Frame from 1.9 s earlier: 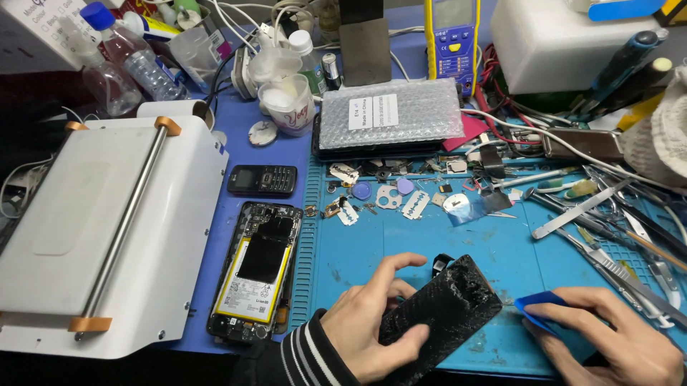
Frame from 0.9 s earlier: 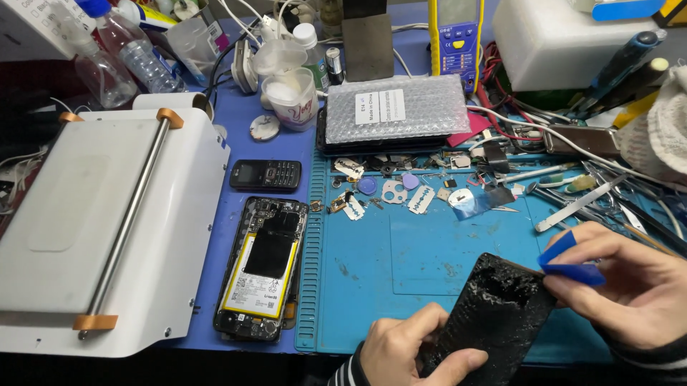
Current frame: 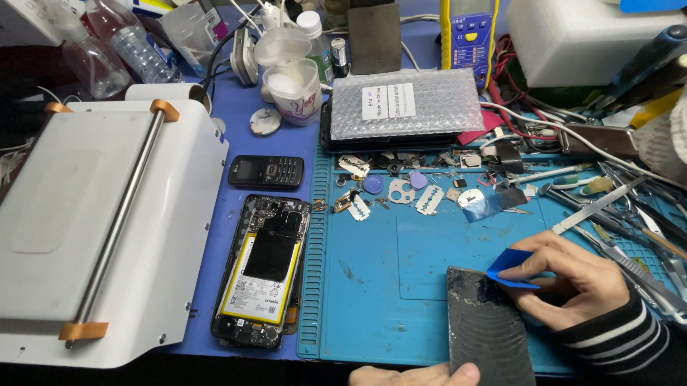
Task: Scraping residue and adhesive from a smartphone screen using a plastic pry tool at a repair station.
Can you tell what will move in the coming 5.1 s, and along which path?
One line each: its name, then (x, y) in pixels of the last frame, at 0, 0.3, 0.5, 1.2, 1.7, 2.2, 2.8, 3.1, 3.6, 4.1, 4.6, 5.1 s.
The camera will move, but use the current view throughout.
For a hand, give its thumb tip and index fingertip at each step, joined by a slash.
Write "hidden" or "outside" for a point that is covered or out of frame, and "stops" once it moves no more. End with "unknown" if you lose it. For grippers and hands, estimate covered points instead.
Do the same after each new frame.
black smartphone screen panel: (491, 343) (500, 342) (492, 345) (475, 357) outside outside outside stops
blue plastic pry tool: (510, 269) (515, 270) (511, 277) (576, 246) (564, 332) (553, 349) (521, 341) (525, 343) (529, 345) (532, 344) (540, 344) (541, 348)
left hand: (459, 377)/(472, 357) outside/(481, 376) (474, 372)/outside (476, 378)/(484, 361) outside outside outside outside outside outside outside outside
right hand: (521, 305)/(512, 281) (526, 304)/(520, 278) (521, 306)/(516, 279) (561, 264)/(565, 255) (563, 351)/(561, 341) (568, 375)/(551, 342) (534, 351)/(513, 341) (531, 353)/(516, 342) (532, 352)/(518, 340) (543, 353)/(520, 342) (550, 359)/(527, 337) (549, 367)/(529, 345)

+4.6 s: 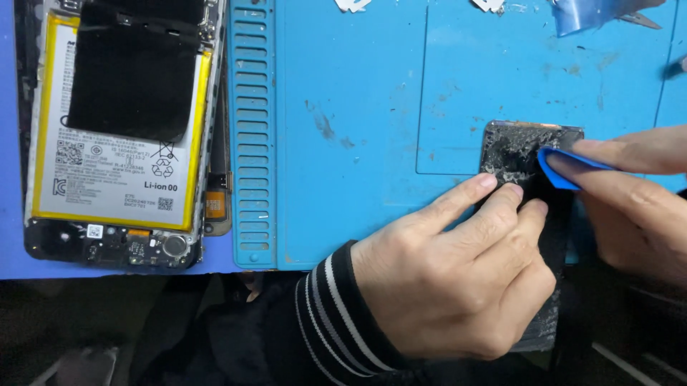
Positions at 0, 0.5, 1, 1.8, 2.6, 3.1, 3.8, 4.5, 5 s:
left hand: (537, 267)/(525, 250) (542, 269)/(524, 258) (545, 262)/(526, 259) (541, 264)/(522, 261) (538, 260)/(523, 259) (541, 263)/(523, 257) (540, 261)/(518, 261) stops
right hand: (560, 184)/(558, 159) (560, 194)/(562, 169) (552, 195)/(566, 170) (560, 172)/(553, 158) (560, 199)/(561, 167) (569, 193)/(564, 153) (562, 196)/(556, 161) (543, 197)/(547, 167) (555, 181)/(550, 157)

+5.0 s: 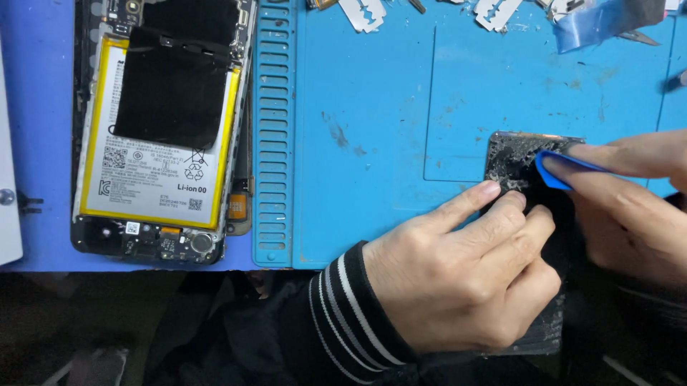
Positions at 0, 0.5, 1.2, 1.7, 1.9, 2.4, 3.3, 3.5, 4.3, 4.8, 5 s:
right hand: (559, 185)/(553, 161) (564, 193)/(555, 157) (575, 174)/(555, 166) (570, 177)/(557, 168) (571, 177)/(561, 168) (571, 182)/(563, 171) (573, 177)/(556, 167) (563, 181)/(556, 162) (568, 177)/(558, 163) (558, 195)/(555, 164) (578, 178)/(559, 168)

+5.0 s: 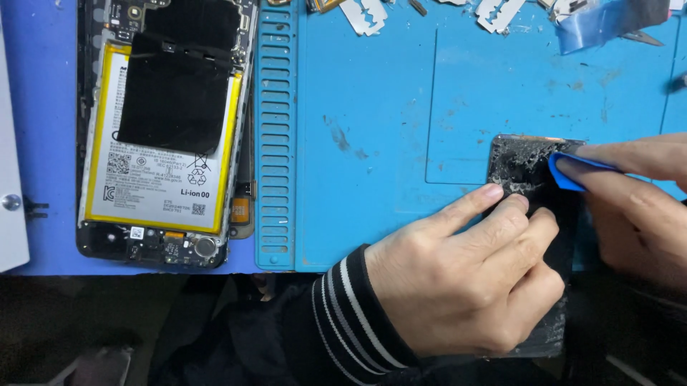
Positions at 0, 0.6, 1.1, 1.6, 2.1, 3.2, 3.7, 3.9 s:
right hand: (584, 181)/(565, 170) (575, 192)/(555, 165) (573, 184)/(556, 172) (563, 196)/(557, 173) (574, 188)/(563, 171) (586, 184)/(575, 175) (583, 180)/(572, 172) (590, 179)/(580, 172)

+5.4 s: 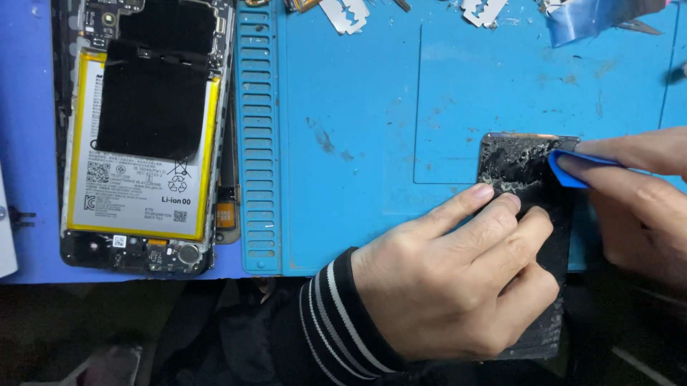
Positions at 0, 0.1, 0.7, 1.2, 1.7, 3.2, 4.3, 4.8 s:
right hand: (563, 176)/(562, 168) (569, 182)/(566, 169) (582, 174)/(564, 162) (576, 182)/(560, 166) (577, 181)/(561, 167) (575, 178)/(561, 166) (578, 185)/(570, 172) (580, 182)/(561, 165)

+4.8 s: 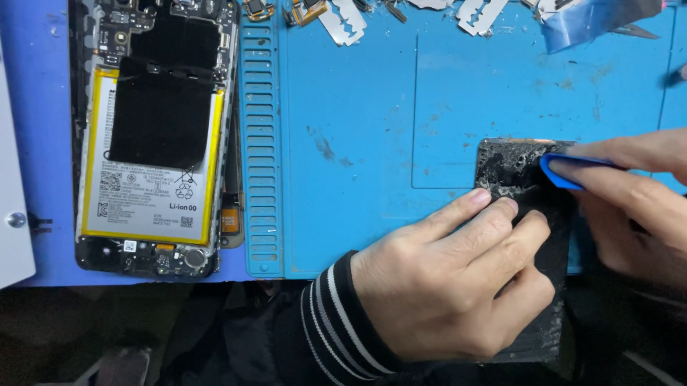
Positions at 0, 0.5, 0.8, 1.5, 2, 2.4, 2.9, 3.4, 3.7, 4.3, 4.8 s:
left hand: (532, 266)/(510, 271) (532, 266)/(510, 271) (532, 265)/(514, 270) (530, 256)/(509, 269) (527, 264)/(511, 270) (531, 265)/(512, 270) (527, 267)/(509, 269) (525, 264)/(510, 267) stops
right hand: (578, 183)/(557, 166) (567, 178)/(554, 162) (560, 177)/(554, 161) (559, 176)/(552, 161) (557, 177)/(548, 162) (569, 176)/(563, 166) (561, 177)/(548, 163) (572, 174)/(545, 164) (579, 179)/(564, 165) (574, 169)/(553, 164) (576, 177)/(560, 164)

